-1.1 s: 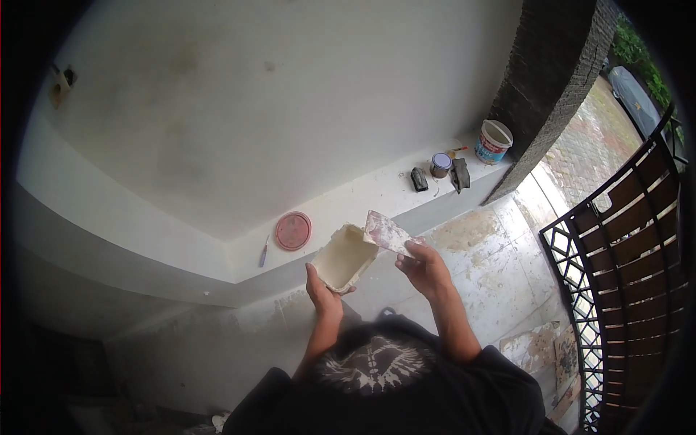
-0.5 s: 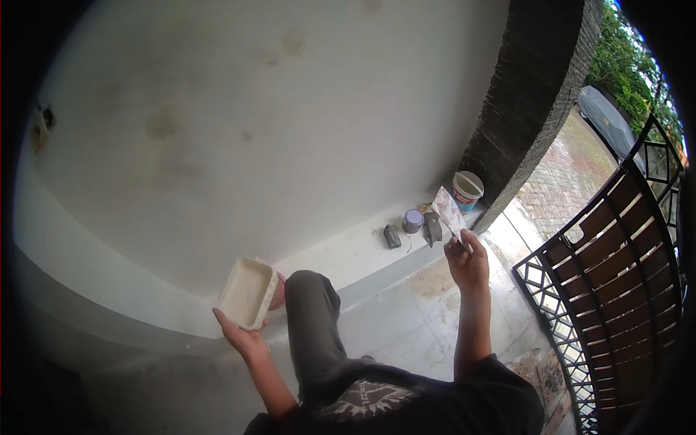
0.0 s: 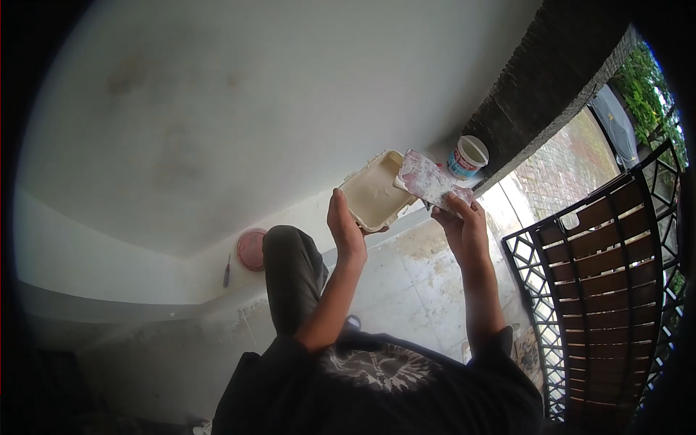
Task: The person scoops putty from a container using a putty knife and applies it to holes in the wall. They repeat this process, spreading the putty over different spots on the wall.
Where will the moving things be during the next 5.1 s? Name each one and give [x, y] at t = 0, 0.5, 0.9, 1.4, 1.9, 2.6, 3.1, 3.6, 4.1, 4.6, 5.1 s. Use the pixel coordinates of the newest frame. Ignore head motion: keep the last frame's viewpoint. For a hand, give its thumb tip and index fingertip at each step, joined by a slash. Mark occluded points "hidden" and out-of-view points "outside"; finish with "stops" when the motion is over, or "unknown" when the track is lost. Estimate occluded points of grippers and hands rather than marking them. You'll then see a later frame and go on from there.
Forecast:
rectangular cream putty tub: [376, 192] [358, 217] [356, 231] [361, 248] [360, 245] [359, 240] [356, 243] [344, 252] [344, 246] [350, 240] [346, 221]
stained flat putty scraper: [431, 182] [403, 224] [381, 242] [379, 260] [383, 261] [379, 251] [387, 247] [383, 249] [389, 246] [388, 228] [399, 200]
left hand: [334, 191]/[354, 183] [322, 215]/[334, 207] [321, 234]/[327, 223] [329, 248]/[332, 234] [332, 247]/[332, 235] [330, 248]/[329, 234] [320, 250]/[331, 240] [313, 233]/[322, 225] [307, 221]/[319, 211] [313, 240]/[328, 232] [303, 222]/[326, 212]
right hand: [453, 194]/[445, 189] [417, 232]/[416, 225] [397, 250]/[395, 242] [394, 266]/[394, 252] [396, 263]/[393, 256] [391, 262]/[392, 253] [405, 256]/[398, 249] [403, 259]/[397, 255] [408, 253]/[401, 249] [406, 244]/[400, 235] [421, 220]/[413, 208]

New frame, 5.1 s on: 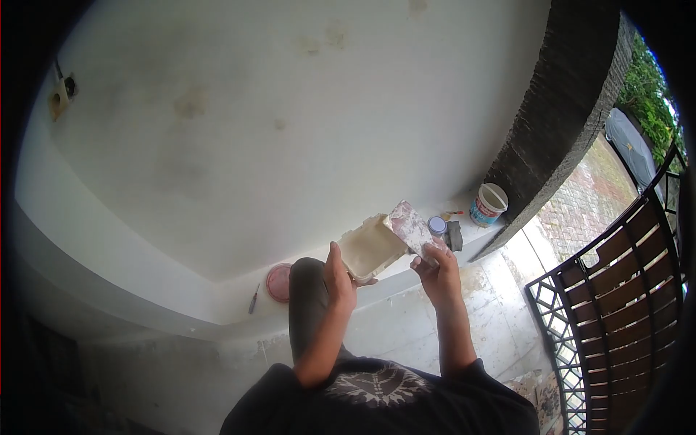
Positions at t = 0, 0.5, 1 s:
rectangular cream putty tub: [369, 248] [371, 257] [377, 265]
stained flat putty scraper: [412, 229] [427, 247] [446, 252]
left hand: [332, 244]/[352, 241] [333, 256]/[350, 251] [337, 263]/[355, 257]
right hand: [430, 246]/[424, 237] [437, 261]/[435, 251] [456, 265]/[457, 256]

